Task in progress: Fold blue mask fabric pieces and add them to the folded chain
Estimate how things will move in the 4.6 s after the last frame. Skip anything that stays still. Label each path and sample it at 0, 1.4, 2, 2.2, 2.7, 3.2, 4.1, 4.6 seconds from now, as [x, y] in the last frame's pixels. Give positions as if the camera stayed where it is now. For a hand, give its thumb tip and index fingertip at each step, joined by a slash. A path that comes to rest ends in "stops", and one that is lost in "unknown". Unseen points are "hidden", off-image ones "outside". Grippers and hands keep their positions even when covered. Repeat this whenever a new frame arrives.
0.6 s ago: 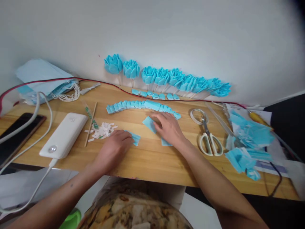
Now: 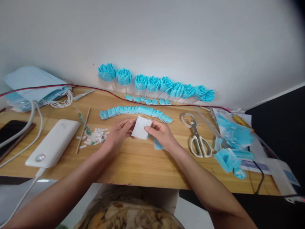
blue mask fabric square with white back: [142, 128] [137, 132] [134, 133] [134, 133] [137, 130] [133, 124] [146, 123] [141, 129]
left hand: [137, 121]/[138, 123] [134, 121]/[138, 123] [133, 122]/[132, 127] [133, 120]/[131, 125] [137, 126]/[134, 126] [131, 122]/[128, 123] [135, 123]/[134, 120] [138, 130]/[134, 131]

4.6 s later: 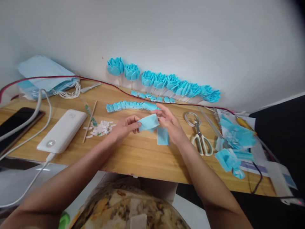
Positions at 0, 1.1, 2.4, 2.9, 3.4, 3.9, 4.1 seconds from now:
blue mask fabric square with white back: [149, 123] [150, 130] [132, 132] stops
left hand: [144, 124]/[140, 125] [147, 128]/[142, 133] [128, 128]/[126, 132] [141, 137]/[139, 141] [154, 149]/[151, 152] [152, 149]/[149, 151] [151, 146]/[148, 148]
right hand: [157, 119]/[153, 107] [151, 122]/[150, 125] [162, 115]/[158, 110] [182, 105]/[177, 98] [166, 108]/[164, 102] [155, 113]/[156, 101] [155, 113]/[157, 101]

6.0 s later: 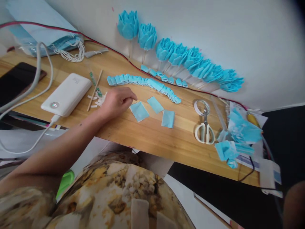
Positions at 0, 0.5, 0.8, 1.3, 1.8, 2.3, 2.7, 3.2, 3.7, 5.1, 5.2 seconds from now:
left hand: [129, 97]/[136, 101] [129, 98]/[137, 102] [134, 102]/[140, 107] [155, 102]/[158, 105] [148, 99]/[151, 102] [153, 98]/[155, 101] [161, 125]/[163, 129] [158, 125]/[158, 128] [162, 123]/[160, 126] [141, 84]/[143, 88] [143, 88]/[144, 92]

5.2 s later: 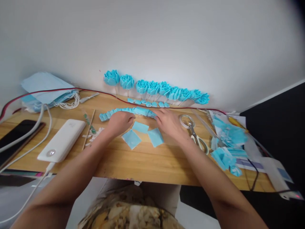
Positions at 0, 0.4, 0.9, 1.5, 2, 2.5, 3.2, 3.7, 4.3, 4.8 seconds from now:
narrow blue mask fabric rectangle: [142, 111] [142, 111] [142, 109] [139, 108] [146, 103] [151, 103] [148, 114] [166, 113] stops
left hand: [131, 118]/[134, 120] [140, 127]/[136, 134] [137, 123]/[136, 128] [138, 115]/[140, 114] [138, 114]/[143, 111] [135, 113]/[140, 110] [138, 111]/[142, 112] [129, 111]/[132, 110] [143, 131]/[144, 135] [136, 119]/[137, 123]
right hand: [158, 116]/[153, 111] [144, 114]/[143, 112] [147, 109]/[145, 110] [143, 106]/[143, 108] [153, 99]/[152, 103] [156, 102]/[157, 105] [155, 105]/[146, 109] [169, 109]/[168, 105] [143, 109]/[143, 111] [146, 104]/[146, 107]

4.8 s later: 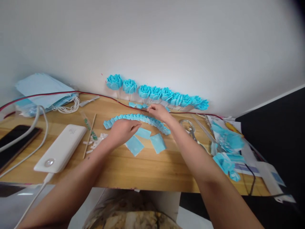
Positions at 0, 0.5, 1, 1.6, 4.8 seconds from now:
left hand: [139, 126]/[140, 129] [139, 128]/[139, 133] [141, 122]/[141, 118] [91, 137]/[93, 140] [136, 147]/[140, 146]
right hand: [148, 110]/[147, 112] [144, 111]/[143, 114] [139, 117]/[140, 120] [158, 127]/[153, 127] [174, 132]/[175, 119]

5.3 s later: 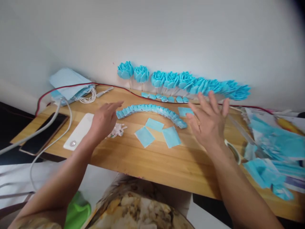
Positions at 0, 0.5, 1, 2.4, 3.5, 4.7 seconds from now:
left hand: [116, 113]/[126, 104] [110, 108]/[118, 98] [128, 112]/[131, 103] [121, 106]/[124, 95] [113, 104]/[122, 96] [120, 98]/[129, 90]
right hand: [187, 117]/[187, 109] [195, 113]/[200, 99] [186, 121]/[190, 102] [195, 119]/[189, 109] [193, 115]/[196, 104] [193, 116]/[196, 103]

